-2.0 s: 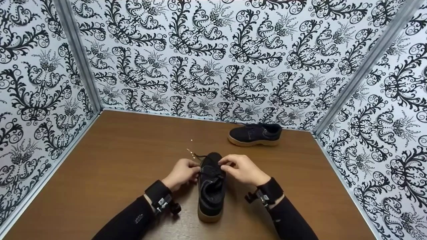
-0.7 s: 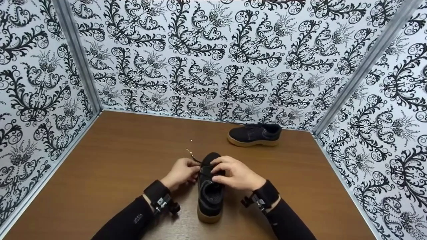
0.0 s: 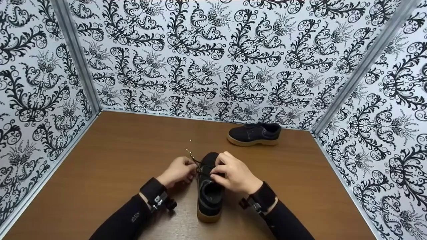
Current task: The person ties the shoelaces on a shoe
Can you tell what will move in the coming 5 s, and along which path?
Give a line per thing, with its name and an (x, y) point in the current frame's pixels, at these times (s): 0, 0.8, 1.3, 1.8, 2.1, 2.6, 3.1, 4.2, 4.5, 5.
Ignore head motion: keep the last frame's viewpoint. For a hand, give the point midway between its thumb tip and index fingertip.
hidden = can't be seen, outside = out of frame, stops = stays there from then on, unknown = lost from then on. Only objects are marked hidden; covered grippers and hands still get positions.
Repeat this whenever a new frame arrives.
left hand: (198, 169) (198, 165) (194, 171) (196, 175) (194, 177) (193, 176) (194, 173) (202, 186) (206, 188) (200, 181)

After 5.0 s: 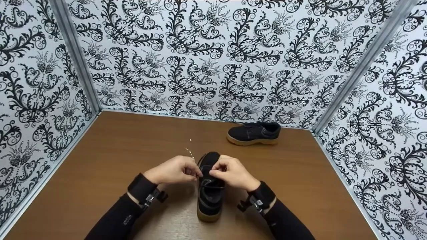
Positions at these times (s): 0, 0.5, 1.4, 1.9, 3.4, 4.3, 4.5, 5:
black shoelace: (206, 175) (208, 177) (209, 177) (210, 177) (216, 175) stops
left hand: (200, 180) (204, 186) (207, 183) (207, 181) (213, 184) (210, 173) stops
right hand: (212, 174) (212, 175) (212, 174) (212, 174) (217, 171) stops

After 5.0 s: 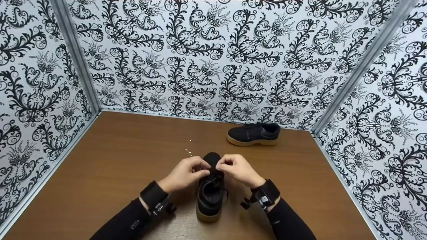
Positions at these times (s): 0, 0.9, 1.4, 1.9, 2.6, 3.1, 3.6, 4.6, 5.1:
left hand: (211, 172) (214, 175) (212, 177) (212, 181) stops
right hand: (218, 169) (216, 188) (221, 183) (227, 181) (229, 181) (229, 177) (231, 175) (224, 173) (220, 173)

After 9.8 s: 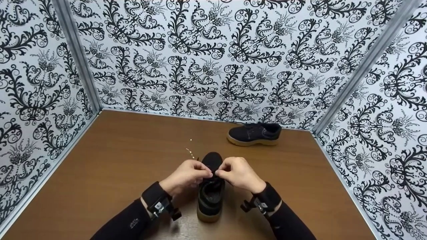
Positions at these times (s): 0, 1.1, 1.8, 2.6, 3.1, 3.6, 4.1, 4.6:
right hand: (219, 175) (218, 175) (218, 175) (217, 176) (217, 176) (219, 177) (218, 182) (217, 185)

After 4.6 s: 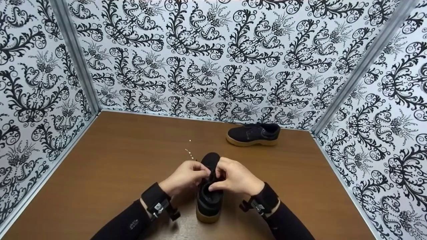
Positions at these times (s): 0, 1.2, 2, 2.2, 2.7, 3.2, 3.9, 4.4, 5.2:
right hand: (216, 185) (221, 174) stops

